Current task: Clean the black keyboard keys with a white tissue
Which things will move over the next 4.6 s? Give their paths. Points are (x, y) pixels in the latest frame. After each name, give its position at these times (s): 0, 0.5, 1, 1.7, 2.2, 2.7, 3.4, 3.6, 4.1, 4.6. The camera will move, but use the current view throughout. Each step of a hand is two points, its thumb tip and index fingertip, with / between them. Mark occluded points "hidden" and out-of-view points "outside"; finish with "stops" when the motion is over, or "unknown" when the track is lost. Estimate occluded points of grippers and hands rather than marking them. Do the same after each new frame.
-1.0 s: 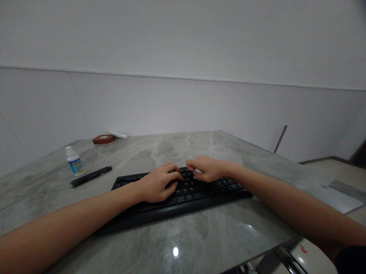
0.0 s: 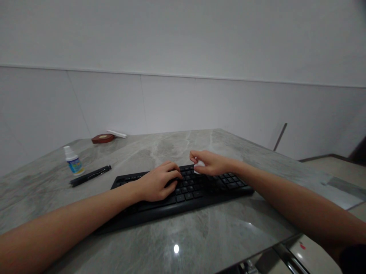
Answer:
white tissue: (199, 165) (199, 171) (200, 171) (201, 171) (197, 172) (199, 172) (197, 172) (202, 170) stops
left hand: (176, 183)/(184, 181) (176, 182)/(184, 181) (176, 183)/(185, 181) (176, 183)/(185, 181) (176, 183)/(184, 181) (176, 183)/(184, 181) (176, 182)/(184, 181) (176, 183)/(184, 181) (178, 187)/(193, 188) (179, 189)/(197, 189)
right hand: (197, 169)/(195, 165) (197, 174)/(193, 173) (199, 174)/(196, 175) (199, 173)/(196, 174) (196, 174)/(193, 174) (197, 174)/(194, 175) (195, 174)/(191, 174) (201, 172)/(198, 174) (195, 170)/(193, 171) (196, 174)/(194, 172)

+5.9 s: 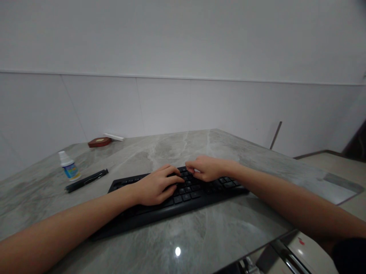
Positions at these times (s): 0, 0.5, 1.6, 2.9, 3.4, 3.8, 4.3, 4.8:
white tissue: (197, 171) (201, 171) (202, 164) (200, 167) (204, 168) (206, 172) (204, 169) (204, 169)
right hand: (195, 174)/(192, 175) (199, 174)/(197, 174) (200, 168)/(198, 168) (202, 173)/(196, 172) (206, 173)/(201, 173) (208, 177)/(203, 178) (208, 174)/(203, 174) (208, 174)/(205, 174)

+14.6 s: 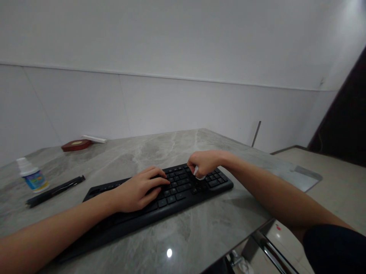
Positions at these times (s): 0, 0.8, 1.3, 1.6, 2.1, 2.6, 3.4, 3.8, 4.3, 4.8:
white tissue: (196, 172) (196, 172) (191, 167) (191, 169) (192, 170) (192, 169) (200, 165) stops
right hand: (201, 175)/(196, 175) (200, 176)/(197, 176) (193, 173)/(190, 173) (193, 175)/(189, 175) (193, 176)/(190, 175) (194, 174)/(189, 174) (203, 170)/(199, 169) stops

